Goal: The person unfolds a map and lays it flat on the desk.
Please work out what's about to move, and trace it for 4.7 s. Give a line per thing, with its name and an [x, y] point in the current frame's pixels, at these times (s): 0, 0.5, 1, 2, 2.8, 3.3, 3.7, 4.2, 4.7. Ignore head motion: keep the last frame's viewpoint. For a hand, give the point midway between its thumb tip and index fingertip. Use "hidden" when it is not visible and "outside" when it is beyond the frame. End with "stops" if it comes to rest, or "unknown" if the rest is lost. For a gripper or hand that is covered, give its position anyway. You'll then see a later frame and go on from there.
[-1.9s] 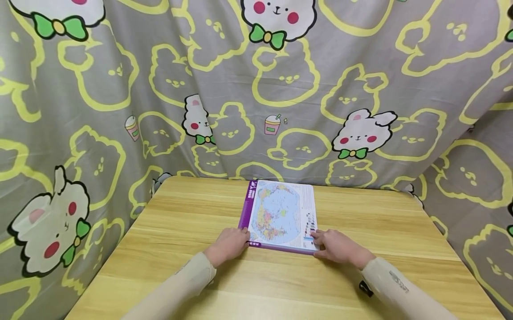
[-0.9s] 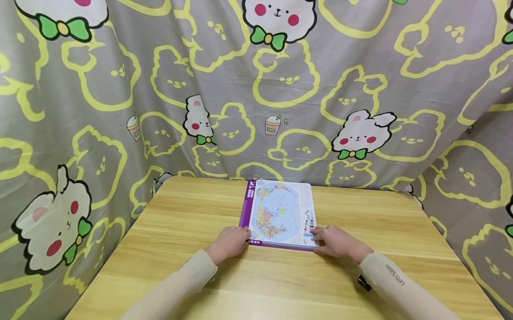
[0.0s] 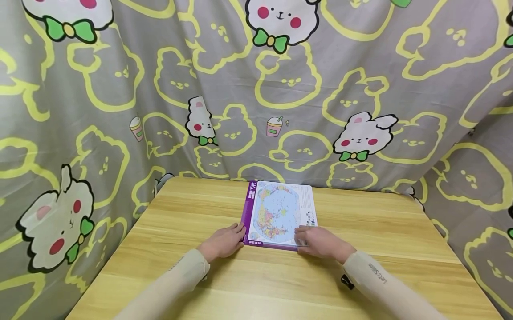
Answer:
purple-edged folding world map: [281, 213] [281, 213] [280, 212] [281, 212] [284, 209] [287, 206] [289, 204] stops
right hand: [298, 247] [275, 241] [259, 242] [254, 238] [262, 227] [271, 221] [275, 219] [287, 217] [303, 216]

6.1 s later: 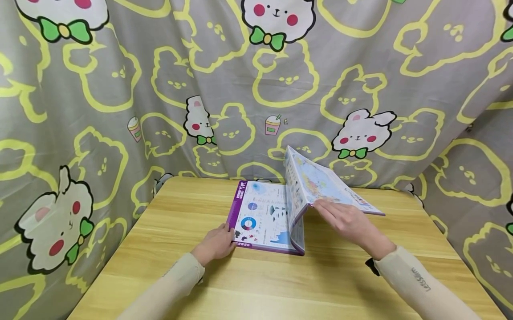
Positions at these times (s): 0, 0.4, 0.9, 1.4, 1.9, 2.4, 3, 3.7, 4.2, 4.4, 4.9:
purple-edged folding world map: [296, 204] [298, 204] [300, 201] [303, 201] [303, 201] [305, 202] [307, 203] [307, 206] [306, 207] stops
left hand: [234, 239] [232, 239] [227, 240] [221, 243] [216, 244] [212, 245] [209, 244] [205, 243] [203, 243] stops
right hand: [322, 211] [326, 211] [333, 212] [340, 213] [346, 215] [351, 217] [355, 221] [358, 226] [359, 230] [358, 232] [358, 236]

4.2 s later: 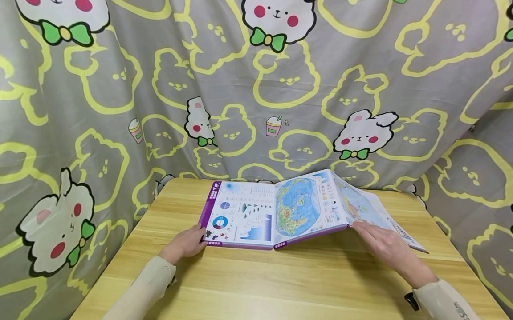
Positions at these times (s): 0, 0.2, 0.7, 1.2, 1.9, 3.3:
purple-edged folding world map: [307, 209] [307, 210] [305, 211] [303, 212] [300, 215] [298, 215]
left hand: [204, 244] [203, 244] [200, 243] [199, 242] [200, 236] [197, 233]
right hand: [361, 232] [360, 234] [360, 238] [357, 242] [351, 250] [344, 255]

